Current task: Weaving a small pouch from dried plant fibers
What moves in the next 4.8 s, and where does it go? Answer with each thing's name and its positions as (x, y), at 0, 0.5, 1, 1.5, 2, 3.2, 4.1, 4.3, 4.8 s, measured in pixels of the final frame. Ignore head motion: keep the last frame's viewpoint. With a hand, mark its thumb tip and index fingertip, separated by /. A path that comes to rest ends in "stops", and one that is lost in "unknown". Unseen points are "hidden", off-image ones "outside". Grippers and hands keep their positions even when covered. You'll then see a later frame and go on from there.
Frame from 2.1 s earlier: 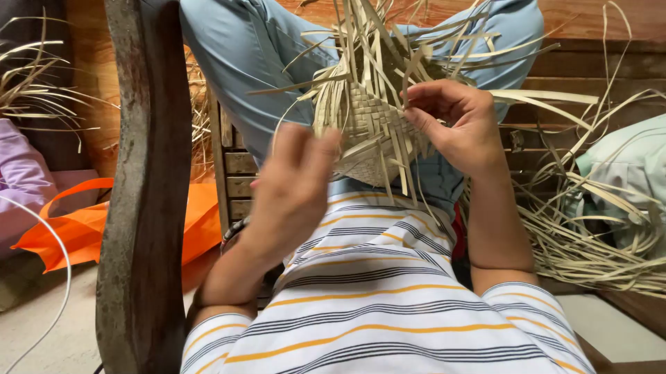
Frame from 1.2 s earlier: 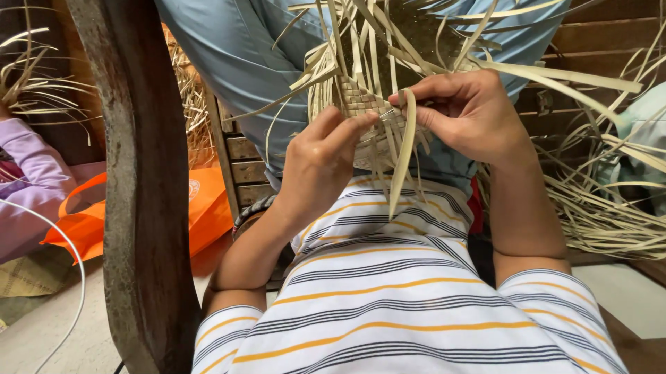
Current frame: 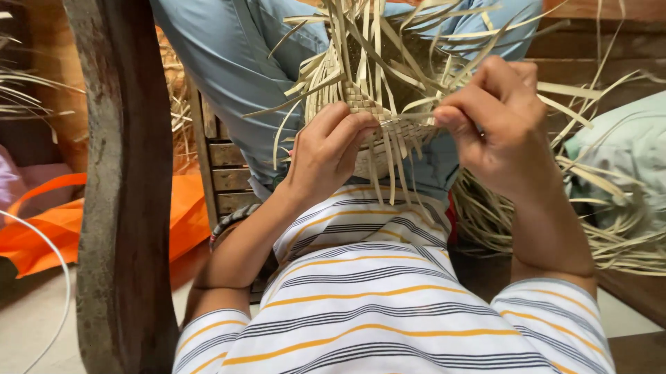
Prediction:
woven plant fiber pouch: (381, 106) (381, 107) (383, 109) (377, 110) (378, 108) (385, 100) (391, 89) (389, 89) (377, 108)
pink-handled metal weaving tool: hidden (288, 152) (272, 144) (253, 135) (271, 109) (338, 150) (350, 147) (339, 150) (311, 174)
left hand: (366, 126)/(371, 122) (354, 125)/(378, 117) (355, 125)/(382, 116) (348, 121)/(352, 103) (337, 123)/(355, 114) (384, 132)/(372, 130) (382, 132)/(373, 131) (370, 140)/(361, 137) (343, 173)/(327, 161)
right hand: (433, 111)/(443, 112) (431, 108)/(439, 108) (425, 108)/(433, 106) (395, 115)/(406, 112) (383, 124)/(389, 125) (405, 133)/(444, 104) (383, 127)/(424, 101) (380, 124)/(413, 96) (380, 134)/(381, 92)

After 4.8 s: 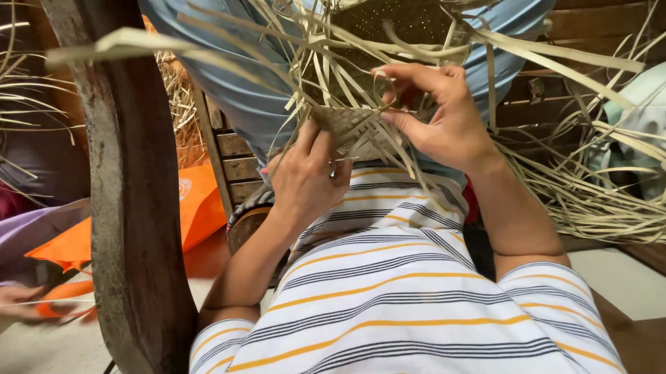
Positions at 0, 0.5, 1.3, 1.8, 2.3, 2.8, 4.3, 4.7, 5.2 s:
woven plant fiber pouch: (375, 88) (375, 88) (374, 89) (374, 89) (373, 81) (371, 81) (363, 82) (369, 87) (371, 87)
pink-handled metal weaving tool: (310, 164) (299, 172) hidden hidden hidden (329, 144) (362, 136) (317, 151) (277, 181)
left hand: (344, 160)/(326, 150) (325, 166)/(314, 163) (307, 167)/(298, 160) (297, 157)/(287, 159) (348, 178)/(345, 177) (364, 118)/(354, 123) (353, 144)/(357, 139) (371, 135)/(354, 108) (340, 135)/(365, 110)
right hand: (379, 117)/(377, 71) (400, 118)/(388, 109) (391, 113)/(380, 106) (391, 107)/(378, 97) (378, 106)/(383, 107) (382, 99)/(388, 106) (377, 100)/(385, 96) (387, 97)/(385, 81) (387, 97)/(391, 63)

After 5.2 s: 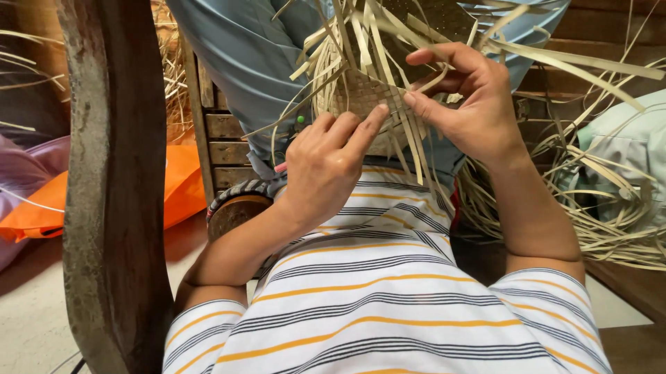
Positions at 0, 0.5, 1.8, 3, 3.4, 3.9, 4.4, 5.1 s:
woven plant fiber pouch: (391, 81) (403, 82) (402, 80) (359, 64) (373, 81) (375, 79) (360, 78) (361, 74)
pink-handled metal weaving tool: (283, 167) (289, 173) (346, 132) (325, 141) (336, 142) hidden hidden hidden
left hand: (353, 127)/(383, 104) (351, 132)/(384, 107) (381, 113)/(388, 115) (386, 120)/(385, 120) (388, 131)/(381, 144) (344, 104)/(362, 95) (328, 125)/(366, 93) (340, 124)/(367, 94)
right hand: (403, 94)/(414, 60) (407, 101)/(425, 62) (416, 104)/(428, 68) (392, 95)/(410, 80) (423, 121)/(431, 127) (423, 101)/(424, 106) (403, 99)/(406, 104) (401, 98)/(404, 102)

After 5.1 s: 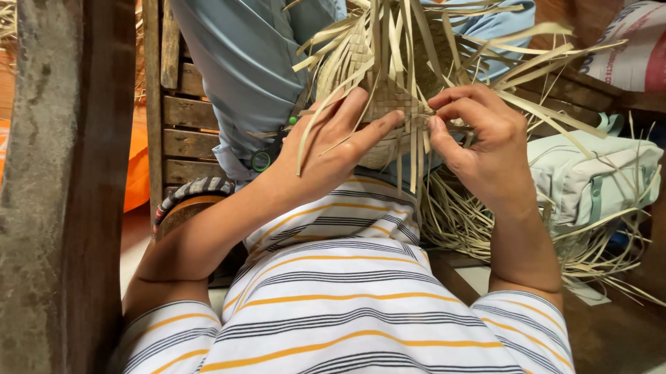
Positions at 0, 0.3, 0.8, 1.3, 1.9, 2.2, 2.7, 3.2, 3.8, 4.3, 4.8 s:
woven plant fiber pouch: (395, 88) (405, 89) (416, 89) (423, 92) (420, 90) (418, 92) (416, 96) (424, 94) (445, 98) (447, 102) (440, 98)
pink-handled metal weaving tool: hidden (273, 110) (367, 104) (382, 107) (377, 101) (379, 102) (378, 109) (318, 89) (363, 54) (360, 115) (358, 169)
left hand: (362, 133)/(399, 108) (374, 99)/(379, 91) (380, 104)/(388, 108) (390, 103)/(398, 106) (385, 101)/(396, 100) (391, 102)/(401, 100) (394, 109)/(404, 111) (392, 118)/(389, 120) (430, 94)/(425, 98) (412, 144)/(421, 131) (391, 152)/(398, 147)
right hand: (432, 118)/(433, 122) (427, 119)/(426, 117) (413, 114)/(420, 110) (421, 112)/(421, 110) (422, 104)/(424, 102) (414, 116)/(428, 100) (404, 123)/(432, 100) (413, 111)/(428, 75) (437, 112)/(439, 61) (446, 130)/(454, 75) (423, 140)/(449, 95)

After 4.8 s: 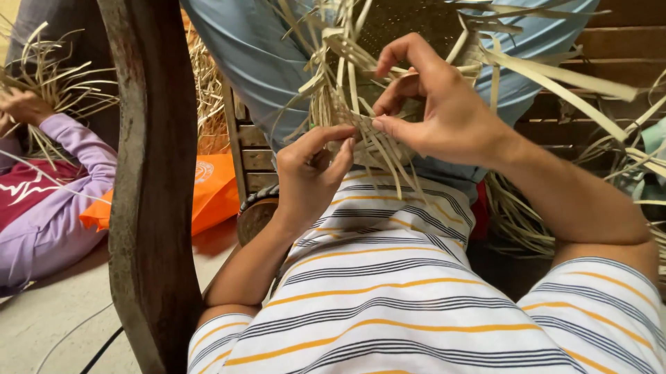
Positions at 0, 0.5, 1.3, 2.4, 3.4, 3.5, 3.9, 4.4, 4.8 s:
woven plant fiber pouch: (383, 81) (383, 74) (379, 72) (377, 67) (388, 69) (386, 69) (384, 78) (379, 111) (370, 105)
pink-handled metal weaving tool: (317, 161) (330, 152) (349, 139) (345, 135) (312, 135) (319, 140) (282, 127) hidden hidden
left hand: (350, 142)/(355, 136) (346, 111)/(349, 103) (345, 110)/(339, 108) (358, 104)/(360, 93) (325, 100)/(318, 88) (357, 114)/(340, 77) (359, 110)/(353, 105) (298, 154)/(300, 150) (317, 196)/(321, 193)
right hand: (375, 126)/(381, 77) (365, 111)/(405, 102) (357, 128)/(384, 73) (376, 98)/(402, 67) (383, 118)/(409, 73) (381, 116)/(406, 81) (389, 126)/(406, 112) (422, 132)/(432, 115) (400, 121)/(408, 89)

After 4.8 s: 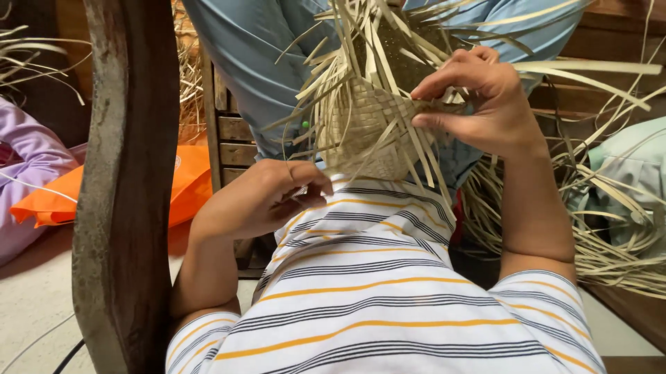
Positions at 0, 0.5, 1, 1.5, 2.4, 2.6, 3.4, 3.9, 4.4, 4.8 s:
woven plant fiber pouch: (381, 109) (384, 95) (388, 95) (390, 92) (385, 89) (370, 89) (375, 100) (366, 100) (368, 99) (363, 97)
pink-handled metal weaving tool: hidden hidden (279, 154) (279, 148) (299, 121) (302, 121) hidden hidden hidden (252, 123)
left hand: (324, 199)/(328, 196) (397, 215)/(386, 132) (356, 118)/(368, 114) (374, 112)/(363, 119) (424, 190)/(394, 127) (390, 144)/(390, 147) (362, 106)/(349, 97) (347, 112)/(347, 109) (342, 109)/(362, 104) (334, 119)/(336, 116)
right hand: (409, 127)/(421, 97) (412, 97)/(413, 93) (412, 105)/(433, 97) (412, 103)/(440, 89) (449, 101)/(435, 97) (417, 120)/(393, 109) (426, 126)/(429, 135) (417, 111)/(417, 122) (420, 112)/(423, 119) (404, 103)/(410, 101)

